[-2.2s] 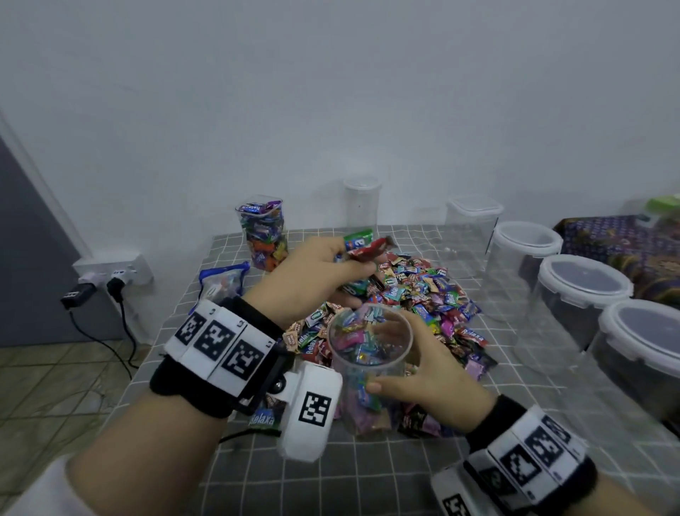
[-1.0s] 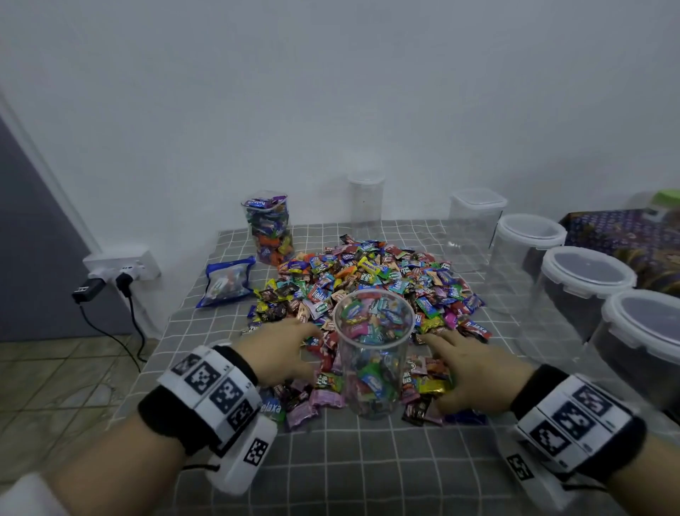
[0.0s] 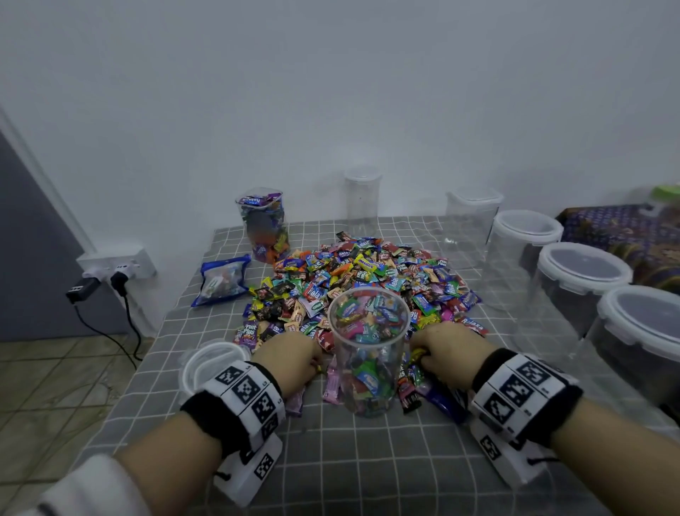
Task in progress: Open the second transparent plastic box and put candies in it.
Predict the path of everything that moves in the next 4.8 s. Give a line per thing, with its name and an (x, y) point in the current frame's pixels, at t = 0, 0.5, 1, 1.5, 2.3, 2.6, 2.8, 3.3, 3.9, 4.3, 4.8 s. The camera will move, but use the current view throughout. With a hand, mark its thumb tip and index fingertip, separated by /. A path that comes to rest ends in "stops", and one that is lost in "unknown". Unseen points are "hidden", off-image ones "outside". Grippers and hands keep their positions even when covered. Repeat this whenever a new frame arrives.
handful of candies with yellow and mixed wrappers: (419, 354) (437, 309) (408, 264) (360, 300) hidden hidden hidden hidden hidden hidden hidden
handful of mixed wrapped candies: (320, 363) (310, 322) (308, 292) (312, 288) (369, 295) hidden hidden hidden hidden hidden hidden
left hand: (311, 362)/(324, 358) (320, 323)/(325, 316) (324, 291)/(330, 279) (331, 289)/(335, 276) (378, 307)/(390, 296) (383, 315)/(389, 306) (385, 307)/(391, 301) (316, 333)/(316, 299) (294, 407)/(325, 340) (302, 380)/(335, 359) (302, 362)/(312, 367)
right hand: (421, 352)/(410, 353) (435, 313)/(428, 315) (400, 272)/(394, 276) (355, 305)/(339, 285) (358, 361)/(378, 282) (361, 358)/(374, 295) (359, 359)/(376, 293) (405, 375)/(402, 313) (443, 414)/(411, 337) (430, 384)/(402, 358) (427, 369)/(406, 349)

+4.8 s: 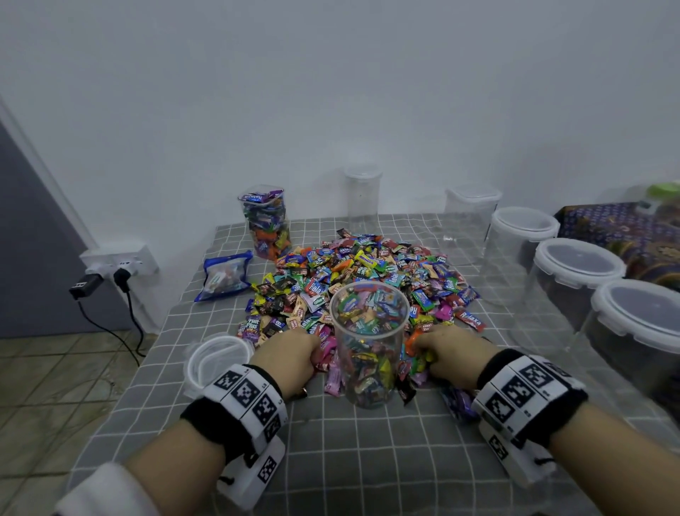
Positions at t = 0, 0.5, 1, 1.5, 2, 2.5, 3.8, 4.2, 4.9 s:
handful of candies with yellow wrappers: (422, 359) (432, 298) (396, 264) (371, 289) hidden hidden hidden hidden hidden
handful of candies with pink wrappers: (318, 356) (300, 310) (293, 275) (307, 273) (351, 278) hidden hidden hidden hidden
handful of candies with dark red wrappers: hidden hidden hidden hidden hidden hidden hidden (405, 369) (414, 339)
handful of candies with pink and black wrappers: hidden hidden hidden hidden hidden hidden hidden (331, 370) (323, 335)
left hand: (304, 355)/(314, 360) (303, 312)/(312, 316) (313, 277)/(319, 273) (325, 272)/(329, 268) (365, 283)/(372, 280) (334, 284)/(342, 279) (321, 401)/(333, 330) (327, 394)/(346, 342) (323, 335)/(335, 325)
right hand: (426, 361)/(405, 343) (424, 305)/(421, 298) (378, 276)/(374, 262) (353, 298)/(343, 262) (352, 356)/(383, 273) (359, 350)/(381, 290) (408, 395)/(387, 328) (405, 389)/(380, 345) (416, 341)/(402, 337)

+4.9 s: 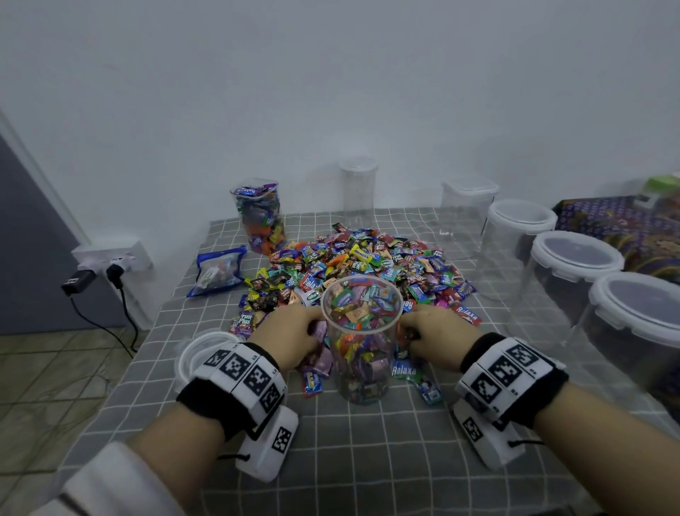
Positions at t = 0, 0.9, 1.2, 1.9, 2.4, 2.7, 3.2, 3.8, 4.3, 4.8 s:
handful of candies with dark red wrappers: (409, 334) (386, 277) (377, 290) hidden hidden hidden hidden hidden hidden hidden
handful of candies with pink and black wrappers: (317, 330) (309, 265) (325, 259) (359, 281) hidden hidden hidden hidden hidden hidden
handful of candies with red and blue wrappers: hidden hidden hidden hidden hidden hidden (392, 291) (400, 258) (374, 243) (361, 293)
handful of candies with brown and tan wrappers: hidden hidden hidden hidden hidden hidden hidden (324, 260) (323, 233) (325, 236)
left hand: (317, 330)/(329, 320) (321, 273)/(334, 249) (336, 270)/(348, 239) (382, 291)/(392, 254) (339, 290)/(328, 262) (343, 319)/(338, 265) (331, 297)/(332, 295) (329, 264)/(328, 265) (328, 240)/(332, 240) (330, 242)/(333, 242)
right hand: (411, 336)/(397, 332) (378, 283)/(362, 268) (369, 296)/(358, 260) (359, 350)/(368, 283) (397, 301)/(397, 261) (389, 314)/(388, 268) (395, 293)/(392, 285) (399, 255)/(402, 260) (372, 248)/(382, 251) (369, 276)/(356, 275)

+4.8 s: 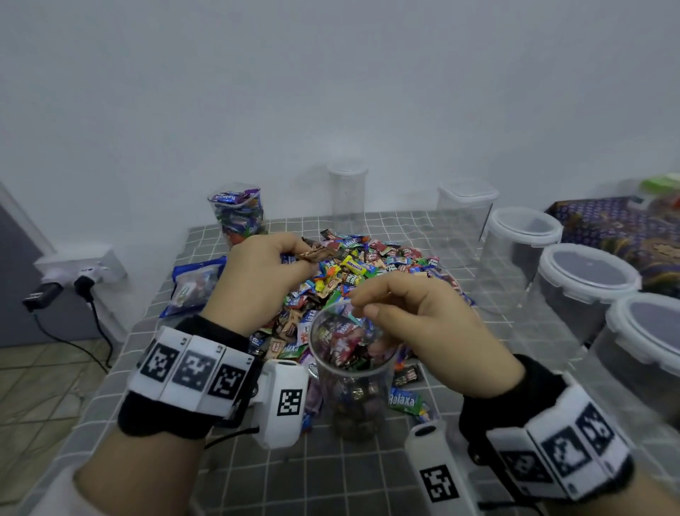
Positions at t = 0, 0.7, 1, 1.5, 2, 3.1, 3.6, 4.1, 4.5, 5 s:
handful of candies with brown and tan wrappers: (312, 254) (378, 340) (388, 340) (367, 356) (367, 356) (367, 356) (367, 356) (367, 356) (367, 356) hidden
handful of candies with orange and dark wrappers: hidden hidden hidden hidden hidden hidden hidden (385, 295) (401, 268) (380, 300)
handful of candies with dark brown wrappers: hidden hidden hidden hidden hidden hidden hidden (330, 302) (309, 272) (293, 288)
left hand: (318, 263)/(322, 263) (373, 333)/(383, 325) (379, 310)/(389, 302) (333, 284)/(336, 274) (347, 329)/(338, 274) (337, 310)/(332, 307) (352, 330)/(353, 306) (333, 302)/(335, 297) (313, 276)/(322, 261) (305, 294)/(314, 271)
right hand: (365, 308)/(350, 309) (349, 380)/(360, 299) (352, 379)/(362, 297) (383, 325)/(365, 293) (353, 316)/(359, 266) (364, 303)/(362, 296) (368, 336)/(355, 299) (387, 296)/(384, 300) (391, 274)/(379, 268) (356, 308)/(345, 290)

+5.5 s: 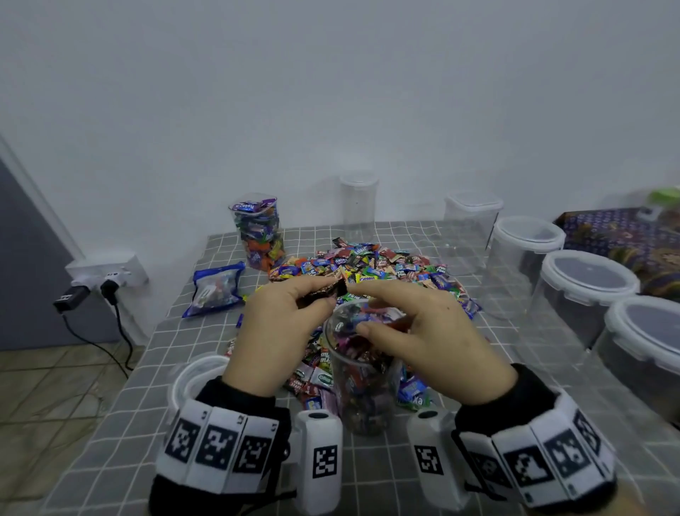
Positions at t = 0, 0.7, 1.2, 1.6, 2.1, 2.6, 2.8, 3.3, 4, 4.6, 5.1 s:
handful of candies with dark brown wrappers: (324, 291) (360, 320) hidden hidden hidden hidden hidden hidden hidden hidden hidden
handful of candies with orange and blue wrappers: hidden hidden hidden hidden hidden hidden hidden hidden hidden (417, 331) (429, 272)
handful of candies with white and mixed wrappers: hidden hidden hidden hidden hidden hidden hidden hidden hidden (317, 329) (316, 287)
left hand: (332, 298)/(349, 275) (365, 317)/(384, 285) (319, 346)/(324, 345) (326, 415)/(333, 419) (317, 366)/(332, 364) (325, 390)/(326, 351) (322, 374)/(325, 363) (324, 347)/(321, 353) (324, 353)/(321, 355) (317, 324)/(316, 336) (309, 278)/(319, 272)
right hand: (355, 326)/(341, 284) (358, 379)/(376, 310) (443, 394)/(463, 400) (446, 435)/(452, 442) (397, 356)/(396, 348) (392, 394)/(381, 342) (395, 374)/(383, 347) (394, 348)/(387, 351) (407, 378)/(387, 351) (411, 335)/(409, 327) (415, 275)/(413, 261)

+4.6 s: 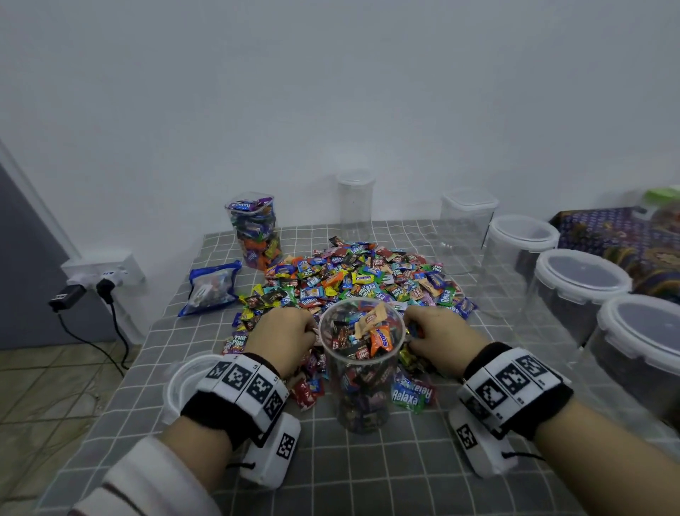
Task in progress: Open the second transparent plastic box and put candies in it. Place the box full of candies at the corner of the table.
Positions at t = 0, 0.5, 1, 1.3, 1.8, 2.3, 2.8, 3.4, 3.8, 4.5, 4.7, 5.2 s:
clear round plastic container: (362, 365) (362, 365) (362, 365) (362, 365) (362, 365) (362, 365) (362, 365) (362, 365) (361, 366) (363, 363) (347, 332) (302, 201)
handful of candies with orange and blue wrappers: (412, 330) (423, 270) (364, 297) (357, 331) (357, 331) (357, 331) hidden hidden hidden hidden hidden hidden
handful of candies with white and mixed wrappers: (312, 328) (312, 286) (306, 275) (305, 274) (337, 263) (356, 299) (369, 326) hidden hidden hidden hidden hidden
left hand: (313, 323)/(312, 335) (304, 277)/(315, 271) (302, 268)/(313, 259) (302, 268)/(314, 258) (337, 260)/(356, 252) (353, 292)/(374, 278) (372, 297)/(383, 297) (343, 290)/(359, 270) (379, 351)/(342, 277) (381, 378)/(353, 301) (368, 331)/(335, 274) (319, 181)/(275, 160)
right hand: (407, 333)/(404, 326) (410, 274)/(408, 259) (360, 304)/(351, 285) (363, 304)/(357, 280) (350, 385)/(368, 296) (351, 379)/(368, 302) (349, 380)/(367, 304) (357, 383)/(366, 304) (400, 335)/(390, 313) (384, 358)/(395, 319) stops

